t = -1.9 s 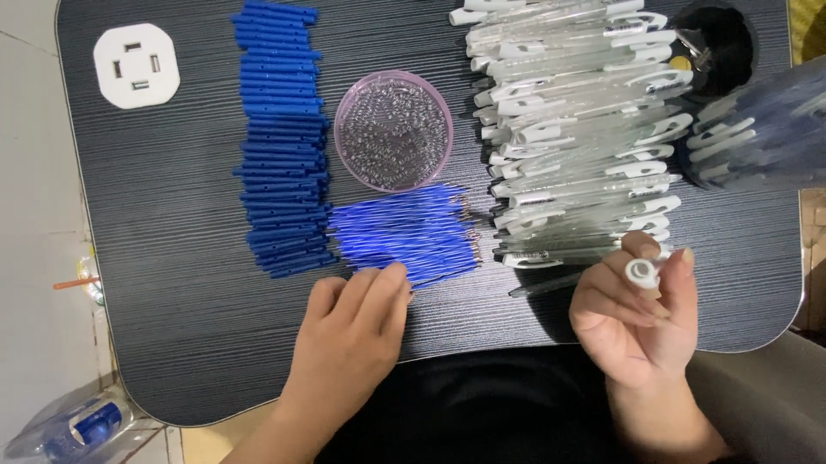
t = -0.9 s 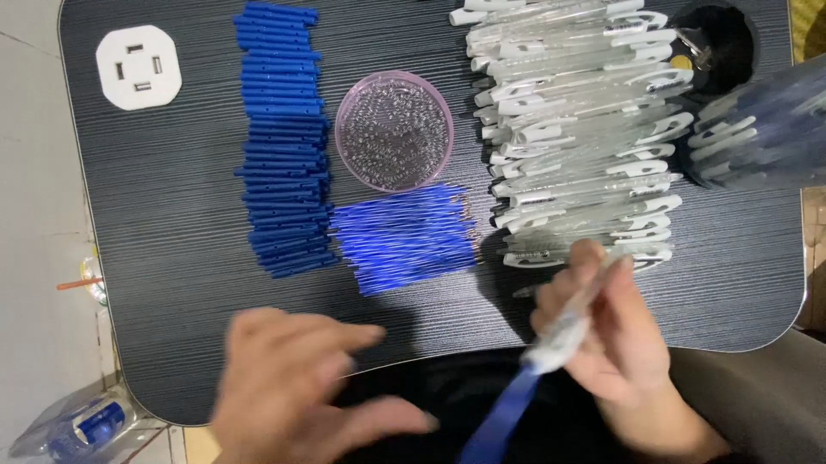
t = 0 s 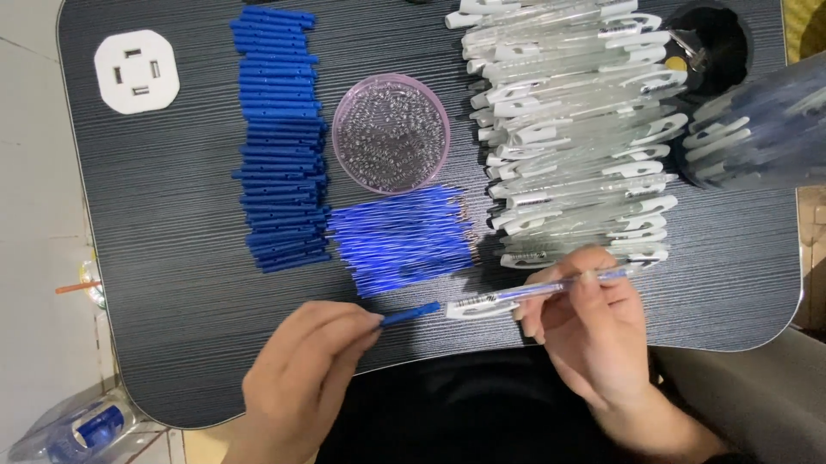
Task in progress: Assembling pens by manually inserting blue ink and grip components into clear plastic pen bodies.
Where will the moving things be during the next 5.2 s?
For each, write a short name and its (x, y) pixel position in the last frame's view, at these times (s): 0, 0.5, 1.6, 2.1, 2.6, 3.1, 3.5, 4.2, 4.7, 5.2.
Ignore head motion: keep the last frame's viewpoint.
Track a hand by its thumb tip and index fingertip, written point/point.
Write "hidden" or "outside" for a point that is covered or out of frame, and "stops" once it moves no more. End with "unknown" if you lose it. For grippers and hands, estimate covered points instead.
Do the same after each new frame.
clear pen barrel with white clip: (542, 290) (528, 336) hidden hidden hidden hidden hidden hidden hidden hidden
clear pen barrel with white clip: (600, 268) (600, 268) (600, 268) (600, 268) (600, 268) (600, 268) (564, 368) (636, 325) (629, 301) (594, 272)
thin blue ink refill: (555, 287) (541, 333) hidden hidden hidden hidden hidden hidden hidden hidden
blue plastic pen insert: (408, 314) (397, 368) hidden hidden hidden hidden hidden hidden hidden hidden
tall clear container of pens: (759, 131) (759, 131) (759, 131) (765, 124) (825, 129) (746, 135) stops
left hand: (370, 330)/(372, 315) (384, 379)/(382, 363) (396, 369)/(413, 323) (546, 391)/(550, 311) (684, 104)/outside (539, 231)/(588, 151) (374, 202)/(371, 185) (395, 148)/(395, 123) (390, 151)/(382, 158) (461, 240)/(457, 245)
right hand: (581, 277)/(565, 281) (558, 334)/(544, 323) outside (753, 460)/(738, 439) unknown

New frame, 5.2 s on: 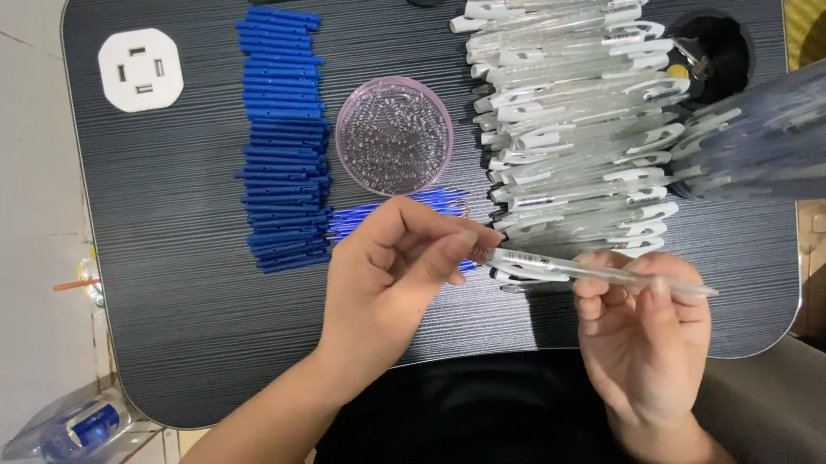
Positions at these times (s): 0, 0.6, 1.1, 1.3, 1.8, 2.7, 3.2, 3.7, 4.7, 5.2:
clear pen barrel with white clip: (600, 275) (557, 278) (653, 290) (613, 270) (589, 265) (576, 286) (524, 308) (485, 349) (459, 400) hidden
thin blue ink refill: hidden hidden hidden hidden (431, 278) (587, 280) (538, 304) (495, 350) hidden hidden
blue plastic pen insert: hidden hidden hidden hidden hidden (310, 285) (407, 332) (393, 348) (450, 407) hidden
left hand: (467, 241)/(463, 245) (480, 297)/(466, 263) (395, 234)/(383, 232) (402, 238)/(382, 243) (400, 271)/(408, 282) (297, 290)/(288, 285) (397, 339)/(393, 328) (373, 340)/(376, 340) (472, 413)/(451, 402) (393, 414)/(433, 372)
right hand: (650, 290)/(639, 270) (628, 274)/(614, 275) (669, 259)/(653, 261) (658, 259)/(640, 249) (630, 262)/(615, 262) (627, 266)/(607, 270) (567, 300)/(554, 302) (542, 366)/(534, 351) (493, 417)/(458, 377) unknown

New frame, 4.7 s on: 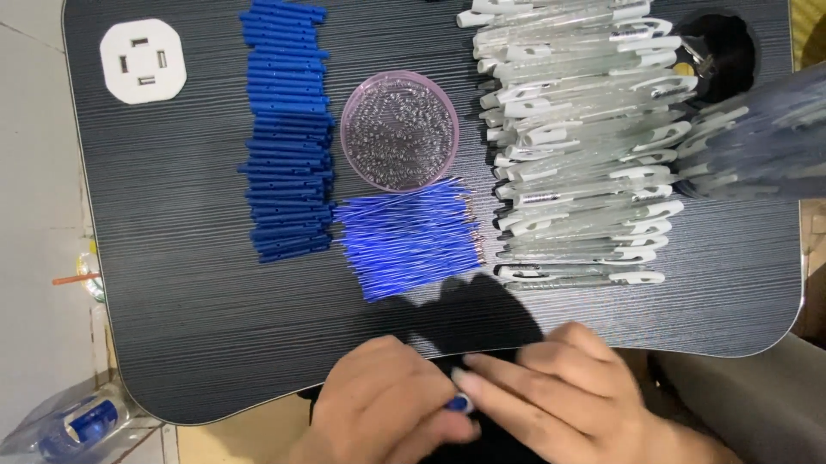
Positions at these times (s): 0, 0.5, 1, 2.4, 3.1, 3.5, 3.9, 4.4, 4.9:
clear pen barrel with white clip: (585, 281) (585, 281) (585, 281) (678, 317) (631, 325) (651, 291) (660, 312) (619, 278) (563, 306)
thin blue ink refill: hidden hidden hidden hidden hidden hidden (437, 289) (454, 324) (461, 348)
left hand: (480, 410)/(458, 399) (402, 411)/(440, 369) (402, 391)/(436, 358) (501, 314)/(497, 302) (502, 345)/(493, 325) (438, 316)/(421, 320) (395, 293)/(402, 298) (395, 338)/(409, 342) (435, 366)/(426, 361)

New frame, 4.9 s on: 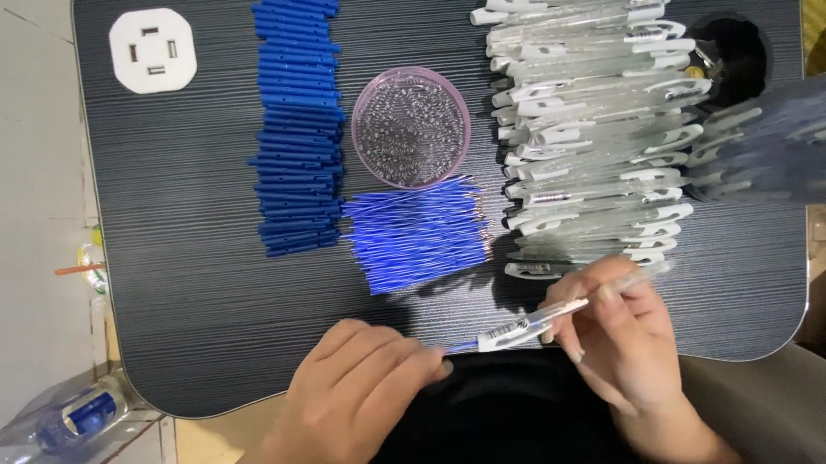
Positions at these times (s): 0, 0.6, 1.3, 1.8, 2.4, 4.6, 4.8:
clear pen barrel with white clip: (574, 305) (589, 315) (562, 306) (548, 335) (539, 349) hidden hidden
thin blue ink refill: (471, 345) (596, 305) (568, 305) (556, 334) (549, 346) hidden hidden
blue plastic pen insert: hidden (301, 252) (406, 320) (416, 342) (431, 374) hidden hidden
left hand: (445, 363)/(436, 358) (294, 258)/(283, 253) (379, 329)/(385, 314) (423, 366)/(430, 339) (433, 376)/(424, 368) (416, 341)/(418, 343) (427, 338)/(429, 339)
right hand: (602, 295)/(585, 303) (617, 279)/(596, 289) (592, 301)/(572, 300) (560, 336)/(552, 332) (565, 348)/(533, 367) unknown

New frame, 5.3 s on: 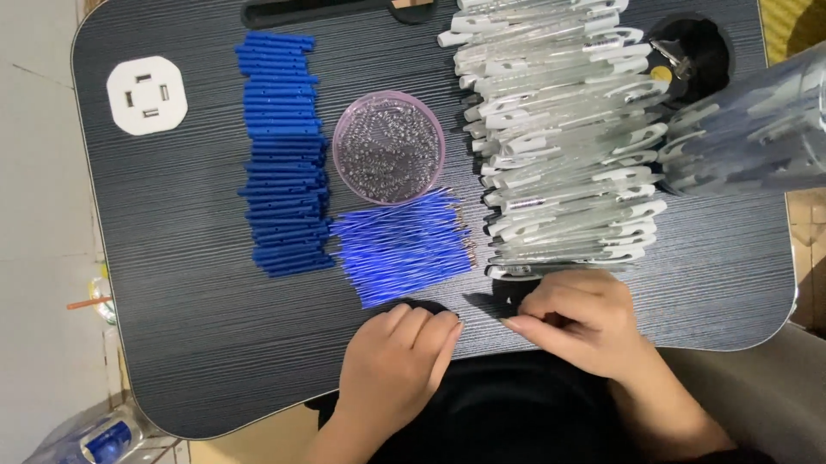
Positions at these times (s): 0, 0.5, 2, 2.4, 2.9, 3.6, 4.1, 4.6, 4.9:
clear pen barrel with white clip: (549, 269) (549, 269) (549, 269) (549, 269) (549, 269) (557, 269) (552, 302) (565, 304) (564, 302)
left hand: (459, 325)/(447, 327) (461, 325)/(449, 322) (461, 324)/(449, 322) (462, 324)/(449, 321) (461, 325)/(448, 321) (440, 325)/(439, 324) (395, 185)/(384, 168) (396, 163)/(399, 154) (393, 159)/(392, 155)
right hand: (506, 321)/(529, 321) (500, 311)/(518, 316) (500, 309)/(517, 315) (501, 309)/(517, 316) (501, 310)/(518, 314) (563, 294)/(564, 278) (558, 312)/(563, 293) stops

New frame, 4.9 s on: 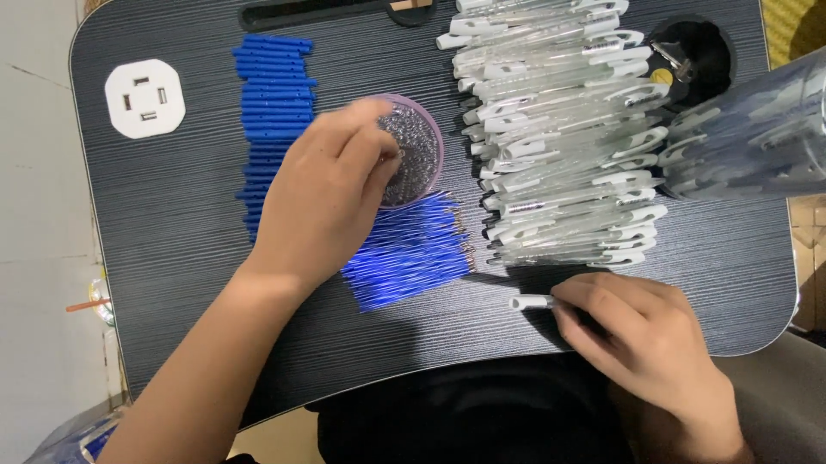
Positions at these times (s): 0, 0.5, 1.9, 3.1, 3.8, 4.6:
clear pen barrel with white clip: (555, 303) (544, 266) (577, 331) (564, 297) (532, 279) (586, 318)
thin blue ink refill: hidden hidden hidden hidden (445, 299) (564, 314)
left hand: (386, 158)/(385, 154) (427, 271)/(444, 243) (412, 293)/(406, 290) (405, 289)/(393, 287) (411, 306)/(414, 315) (283, 280)/(269, 281)
right hand: (556, 310)/(559, 297) (545, 270)/(543, 249) (544, 329)/(549, 317) (559, 299)/(563, 289) (541, 278)/(526, 262) (558, 323)/(567, 317)

